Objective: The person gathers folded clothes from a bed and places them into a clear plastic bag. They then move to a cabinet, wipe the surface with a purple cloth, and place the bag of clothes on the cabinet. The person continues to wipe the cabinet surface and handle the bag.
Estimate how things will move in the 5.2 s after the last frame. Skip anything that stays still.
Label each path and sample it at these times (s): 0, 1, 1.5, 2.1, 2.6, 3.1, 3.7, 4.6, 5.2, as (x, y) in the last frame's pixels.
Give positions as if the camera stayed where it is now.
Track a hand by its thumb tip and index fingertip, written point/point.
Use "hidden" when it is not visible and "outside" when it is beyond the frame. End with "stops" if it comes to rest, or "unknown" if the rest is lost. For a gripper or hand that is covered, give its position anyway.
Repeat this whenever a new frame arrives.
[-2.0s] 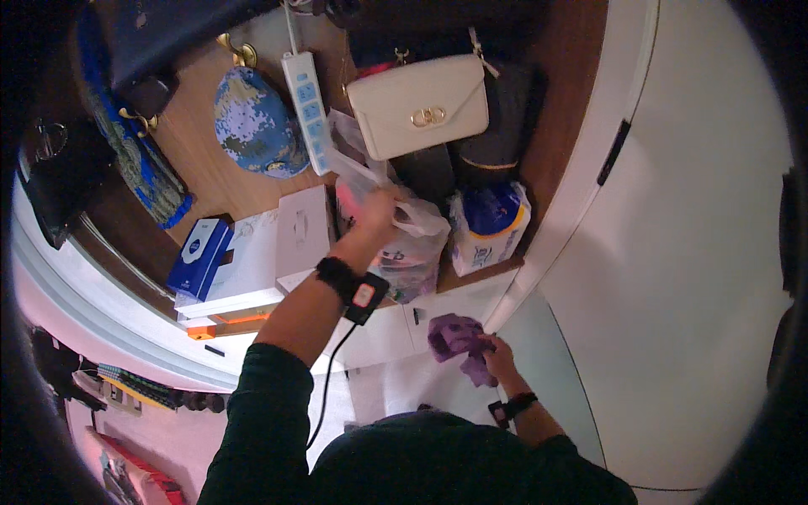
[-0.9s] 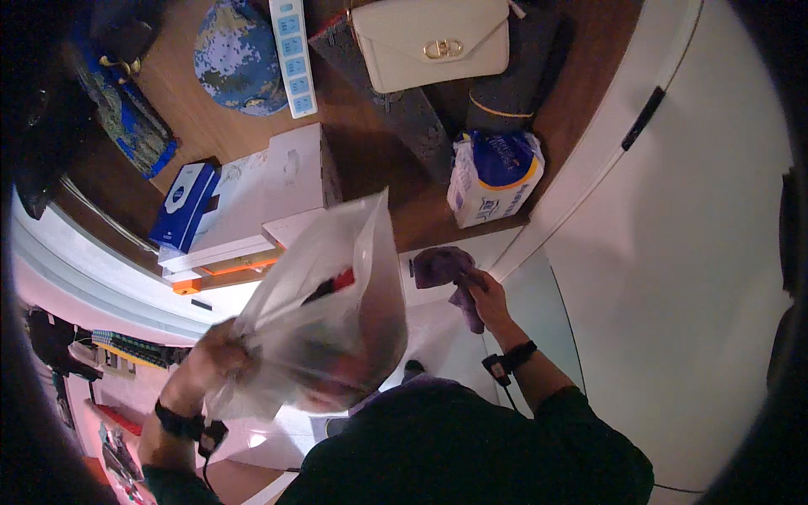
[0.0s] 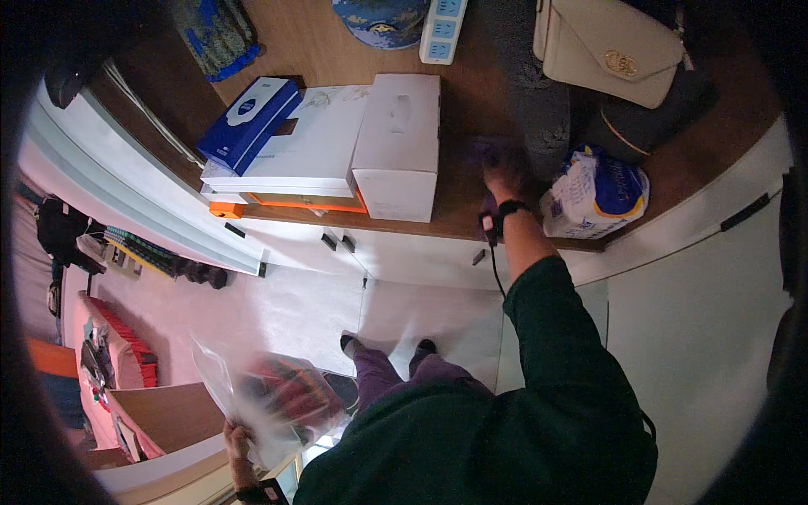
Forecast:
translucent plastic bag: (275, 398) (274, 389) (278, 380) (271, 405) (266, 395) (273, 382) (288, 404) (285, 392) (280, 376)
purple cloth: (495, 164) (486, 204) (414, 244) (265, 231) (308, 245) (367, 195) (367, 268) (384, 105) (456, 102)
bundle of colorful scarves: (293, 396) (295, 388) (291, 377) (287, 409) (280, 391) (287, 379) (306, 408) (302, 399) (299, 377)
left hand: (242, 429)/(242, 418) (240, 415)/(241, 406) (252, 409)/(252, 402) (257, 431)/(256, 419) (249, 419)/(250, 411) (264, 414)/(263, 402) (279, 429)/(276, 419) (266, 415)/(264, 404) (259, 407)/(257, 395)
right hand: (483, 160)/(503, 145) (442, 200)/(445, 186) (413, 252)/(397, 241) (270, 228)/(258, 219) (322, 229)/(308, 209) (383, 164)/(368, 168) (358, 251)/(334, 219) (409, 164)/(384, 148) (460, 106)/(455, 94)

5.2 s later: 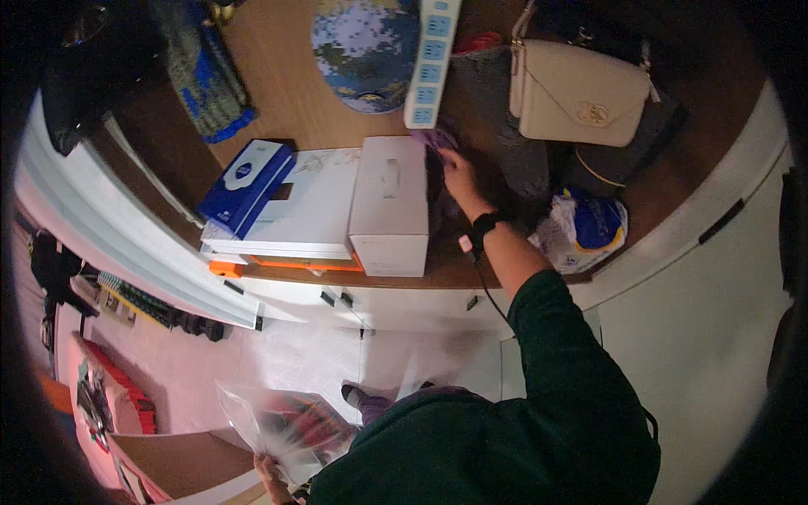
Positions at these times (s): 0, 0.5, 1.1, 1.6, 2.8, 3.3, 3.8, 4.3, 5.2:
translucent plastic bag: (288, 427) (280, 432) (290, 413) (299, 422) (266, 451) (243, 441) (215, 410) (190, 391) (178, 416)
purple cloth: (441, 158) (486, 214) (498, 283) (479, 238) (236, 330) (454, 297) hidden hidden hidden
bundle of colorful scarves: (307, 427) (296, 436) (305, 412) (315, 421) (278, 455) (256, 445) (226, 412) (196, 392) (180, 422)
left hand: (269, 457)/(266, 445) (256, 456)/(255, 453) (263, 439)/(262, 432) (263, 447)/(264, 441) (270, 477)/(265, 469) (248, 465)/(245, 455) (215, 435)/(211, 424) (193, 407)/(191, 396) (195, 446)/(198, 446)
right hand: (444, 161)/(439, 151) (479, 221)/(491, 207) (504, 300)/(505, 284) (471, 265)/(477, 248) (240, 315)/(235, 309) (391, 326)/(398, 326) (419, 312)/(428, 314) (271, 321)/(281, 325) (168, 381)/(174, 377)

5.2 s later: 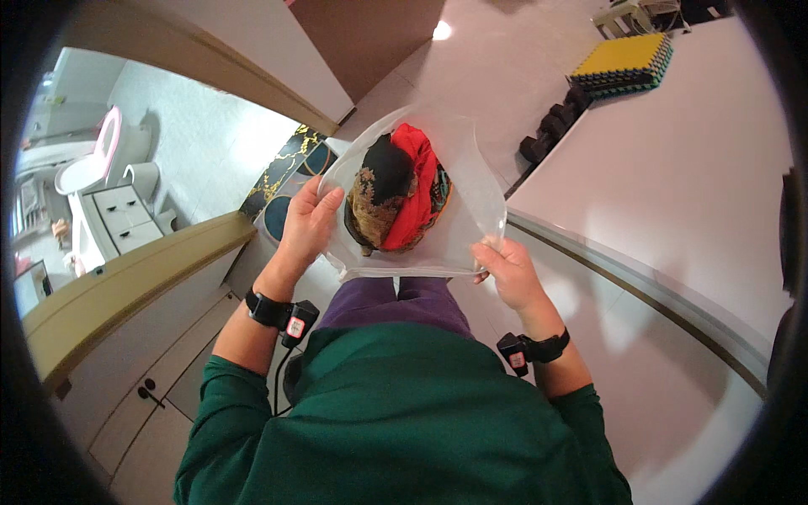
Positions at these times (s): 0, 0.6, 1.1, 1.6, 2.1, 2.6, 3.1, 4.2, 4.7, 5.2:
translucent plastic bag: (410, 196) (419, 188) (429, 193) (498, 141) outside outside outside hidden hidden hidden
bundle of colorful scarves: (396, 189) (405, 205) (428, 197) (476, 154) (523, 82) (529, 41) outside outside outside outside
left hand: (338, 192)/(344, 182) (339, 189)/(349, 175) (349, 188)/(358, 181) (359, 119)/(378, 139) (471, 106)/(472, 73) (487, 13)/(483, 18) outside unknown
right hand: (477, 246)/(475, 263) (497, 249)/(496, 268) (506, 244)/(500, 266) (597, 142)/(584, 168) outside unknown

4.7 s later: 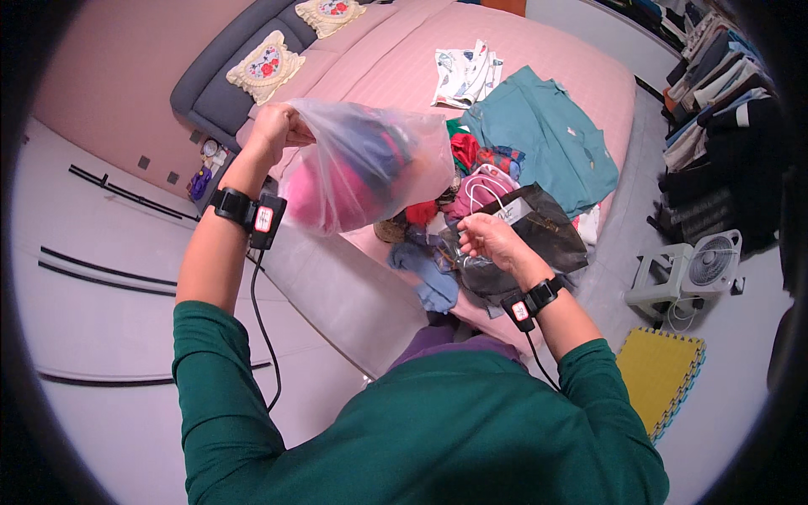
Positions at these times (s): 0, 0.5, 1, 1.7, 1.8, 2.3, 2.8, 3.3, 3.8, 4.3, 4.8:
translucent plastic bag: (366, 164) (355, 118) (320, 32) (289, 316) (315, 345) (414, 445) (458, 492) outside outside outside outside
bundle of colorful scarves: (353, 170) (410, 172) (407, 172) (407, 172) (407, 172) (407, 172) (407, 172) (407, 172) (407, 172) hidden hidden
left hand: (298, 111)/(309, 123) (301, 27)/(313, 36) (180, 29)/(207, 16) (347, 446)/(342, 434) (368, 453)/(351, 440) (363, 476)/(353, 469) outside outside outside outside outside
right hand: (466, 221)/(462, 227) (447, 210)/(446, 218) (464, 226)/(463, 232) (346, 305)/(331, 287) (359, 340)/(347, 328) (461, 418)/(437, 407) (469, 434)/(457, 427) outside outside outside outside

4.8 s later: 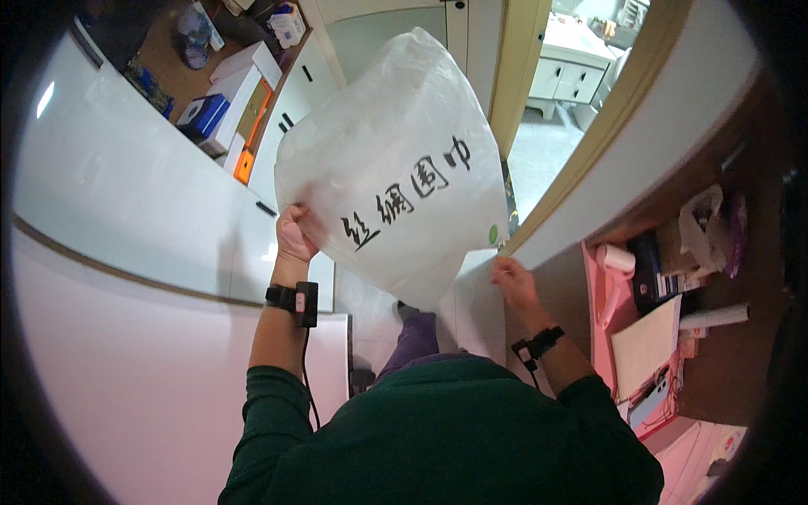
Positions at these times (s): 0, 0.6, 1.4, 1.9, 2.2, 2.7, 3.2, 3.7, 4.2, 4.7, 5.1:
translucent plastic bag: (398, 170) (423, 126) (470, 82) (478, 83) (475, 97) (484, 124) (488, 122) (433, 87) (424, 91) (413, 81) (426, 92)
left hand: (300, 206)/(314, 183) (341, 139)/(363, 146) (412, 138)/(420, 144) (392, 108)/(395, 117) (410, 99)/(416, 112) (421, 98)/(422, 100) (404, 111)/(407, 112) (377, 78)/(371, 77) (375, 55)/(369, 56) (352, 39)/(372, 43) (393, 106)/(392, 105)
right hand: (496, 271)/(495, 264) (487, 129)/(485, 129) (529, 94)/(526, 92) (543, 87)/(538, 86) (536, 85)/(530, 84) (514, 150)/(519, 148) (519, 168)/(517, 157) (490, 165)/(514, 154) (447, 125)/(477, 99) (436, 96)/(436, 90) (450, 82)/(446, 85)

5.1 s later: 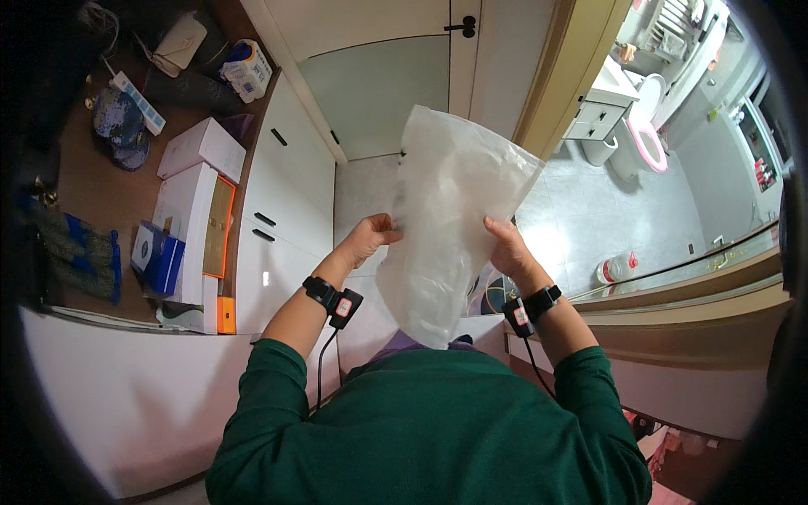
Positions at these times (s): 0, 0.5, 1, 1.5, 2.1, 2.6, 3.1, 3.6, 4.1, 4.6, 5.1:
translucent plastic bag: (448, 221) (447, 219) (457, 209) (465, 190) (447, 244) (466, 204) (422, 186) (352, 189) (265, 253) (249, 282) (259, 225)
purple cloth: (236, 126) (236, 126) (236, 126) (236, 126) (236, 126) (236, 126) (236, 126) (236, 126) (236, 126) (217, 126) (240, 135)
left hand: (402, 240)/(400, 233) (379, 221)/(375, 222) (429, 214)/(422, 211) (437, 217)/(434, 208) (449, 261)/(461, 247) (426, 229)/(418, 208) (418, 179)/(430, 181) (345, 197)/(343, 198) (273, 260)/(254, 254) (256, 283)/(241, 288) (260, 215)/(254, 242)
right hand: (485, 221)/(475, 207) (475, 232)/(469, 224) (482, 231)/(467, 214) (455, 261)/(451, 225) (447, 259)/(448, 229) (469, 199)/(470, 189) (438, 208)/(435, 176) (383, 193)/(365, 166) (303, 154)/(284, 136) (250, 142)/(231, 136) (236, 142)/(228, 139)

